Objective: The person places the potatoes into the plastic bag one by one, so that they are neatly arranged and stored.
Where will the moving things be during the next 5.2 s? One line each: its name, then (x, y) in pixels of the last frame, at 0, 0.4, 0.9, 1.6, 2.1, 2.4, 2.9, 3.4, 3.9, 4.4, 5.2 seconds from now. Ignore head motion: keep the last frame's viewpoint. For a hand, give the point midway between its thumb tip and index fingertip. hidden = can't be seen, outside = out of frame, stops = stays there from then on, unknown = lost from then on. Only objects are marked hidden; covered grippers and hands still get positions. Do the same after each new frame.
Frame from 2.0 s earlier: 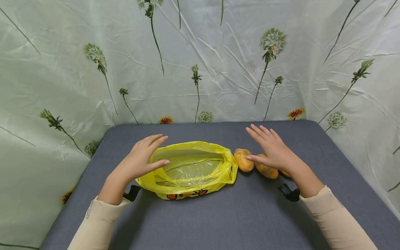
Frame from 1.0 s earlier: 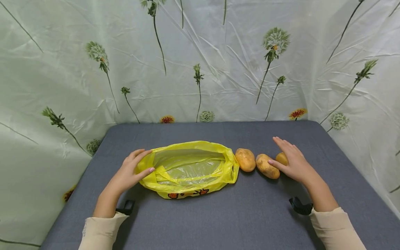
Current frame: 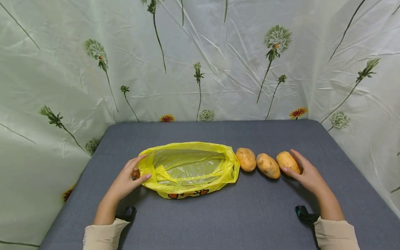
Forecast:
smooth yellow potato: (288, 163) (288, 163) (290, 161) (281, 154) (265, 149) (251, 147) (226, 149) (203, 154) (188, 160) (176, 164) (167, 167)
right hand: (288, 159) (287, 162) (290, 161) (282, 154) (265, 151) (252, 149) (226, 151) (202, 157) (185, 162) (172, 165) (162, 168)

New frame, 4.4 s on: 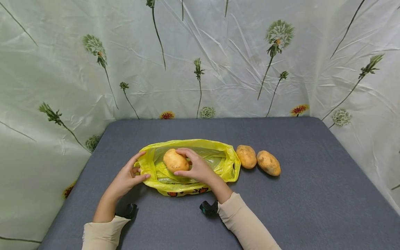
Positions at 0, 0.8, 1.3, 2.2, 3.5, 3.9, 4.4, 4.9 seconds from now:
smooth yellow potato: (176, 162) (167, 165) stops
right hand: (172, 163) (162, 166) (162, 166) (172, 158) (214, 147) (228, 148) (244, 150) (259, 152)

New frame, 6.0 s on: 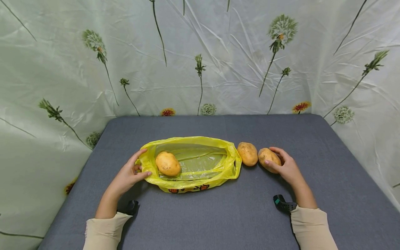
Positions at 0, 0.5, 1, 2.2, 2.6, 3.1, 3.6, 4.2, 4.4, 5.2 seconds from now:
potato with gray patches: (269, 160) (270, 160) (271, 158) (252, 154) (238, 150) (220, 150) (204, 152) (192, 157) (191, 158) (188, 160)
right hand: (267, 155) (268, 155) (270, 153) (249, 151) (236, 149) (216, 149) (199, 151) (185, 156) stops

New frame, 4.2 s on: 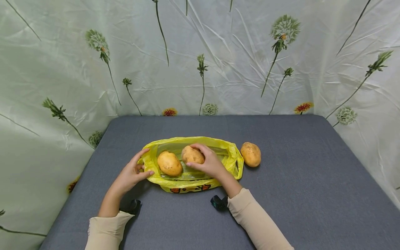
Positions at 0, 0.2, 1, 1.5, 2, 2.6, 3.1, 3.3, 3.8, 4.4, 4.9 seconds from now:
right hand: (186, 155) (185, 156) (184, 157) (188, 155) (198, 149) (220, 145) (237, 144) (244, 145) (252, 148) (252, 151) (252, 152)

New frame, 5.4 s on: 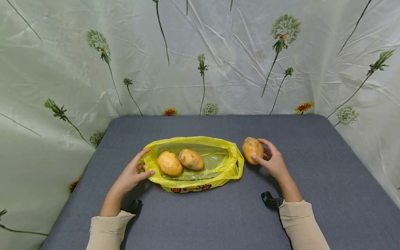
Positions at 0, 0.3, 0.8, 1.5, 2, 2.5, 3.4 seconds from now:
brownish potato: (253, 151) (253, 149) (250, 148) (235, 148) (221, 150) (214, 154) (212, 159)
right hand: (255, 149) (255, 147) (252, 146) (236, 147) (221, 150) (213, 153) (211, 156)

